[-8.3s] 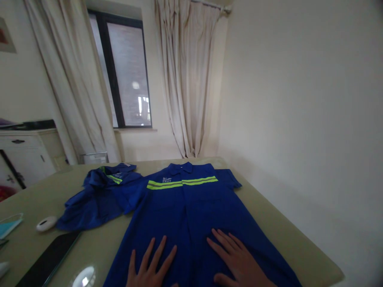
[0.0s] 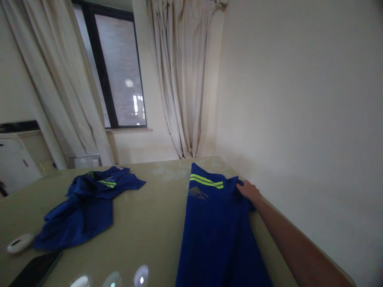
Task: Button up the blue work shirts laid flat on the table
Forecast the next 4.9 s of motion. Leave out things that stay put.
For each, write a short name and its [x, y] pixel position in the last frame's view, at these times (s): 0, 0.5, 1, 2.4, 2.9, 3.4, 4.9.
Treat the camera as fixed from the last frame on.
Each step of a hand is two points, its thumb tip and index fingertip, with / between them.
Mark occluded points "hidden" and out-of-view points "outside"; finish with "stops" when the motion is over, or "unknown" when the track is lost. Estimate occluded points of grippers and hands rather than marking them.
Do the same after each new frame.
blue work shirt with wide reflective stripes: [217, 223] [219, 225] [205, 212] hidden hidden [185, 222] [214, 174]
blue work shirt with thin reflective stripes: [87, 205] [87, 205] [87, 205] [87, 205] [87, 205] [87, 205] [126, 213]
right hand: [237, 187]/[240, 186] [243, 187]/[241, 181] [180, 198]/[183, 188] unknown

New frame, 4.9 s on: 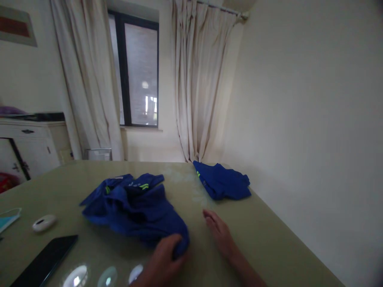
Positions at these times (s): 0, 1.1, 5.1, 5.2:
blue work shirt with thin reflective stripes: [136, 209] [189, 238] hidden hidden
left hand: [181, 253]/[180, 240] [129, 217]/[120, 205] unknown
right hand: [207, 220]/[204, 210] [270, 258]/[261, 246] unknown

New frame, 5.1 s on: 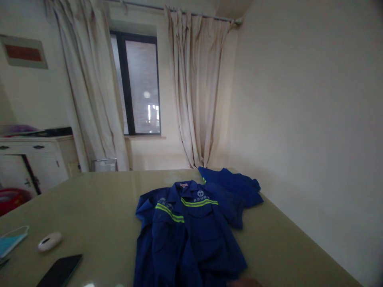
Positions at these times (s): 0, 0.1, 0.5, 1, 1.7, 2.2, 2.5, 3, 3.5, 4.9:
blue work shirt with thin reflective stripes: hidden hidden hidden [187, 244] [182, 223] [180, 219] [176, 223] [179, 221] stops

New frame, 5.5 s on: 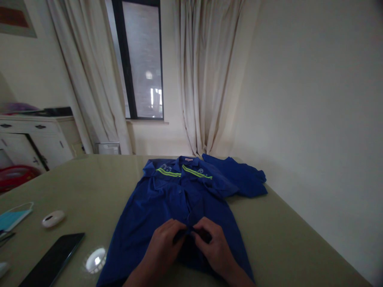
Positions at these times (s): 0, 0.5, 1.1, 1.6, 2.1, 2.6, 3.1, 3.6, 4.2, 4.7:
blue work shirt with thin reflective stripes: [181, 209] [182, 209] [181, 208] [181, 208] [181, 209] [181, 208] [181, 208] [181, 208] [180, 208] [178, 217]
left hand: [180, 235]/[188, 232] [182, 237]/[188, 234] [181, 238]/[187, 232] [182, 237]/[188, 232] [188, 226]/[186, 225] [185, 223]/[182, 222] [187, 223]/[181, 225] [186, 227]/[177, 228] [185, 225]/[177, 226] [146, 279]/[155, 274]
right hand: [193, 232]/[192, 235] [195, 228]/[192, 237] [193, 231]/[190, 233] [191, 234]/[189, 230] [191, 233]/[187, 233] [189, 233]/[185, 234] [185, 237]/[186, 233] [185, 241]/[185, 238] [189, 237]/[185, 230] [224, 265]/[217, 268]

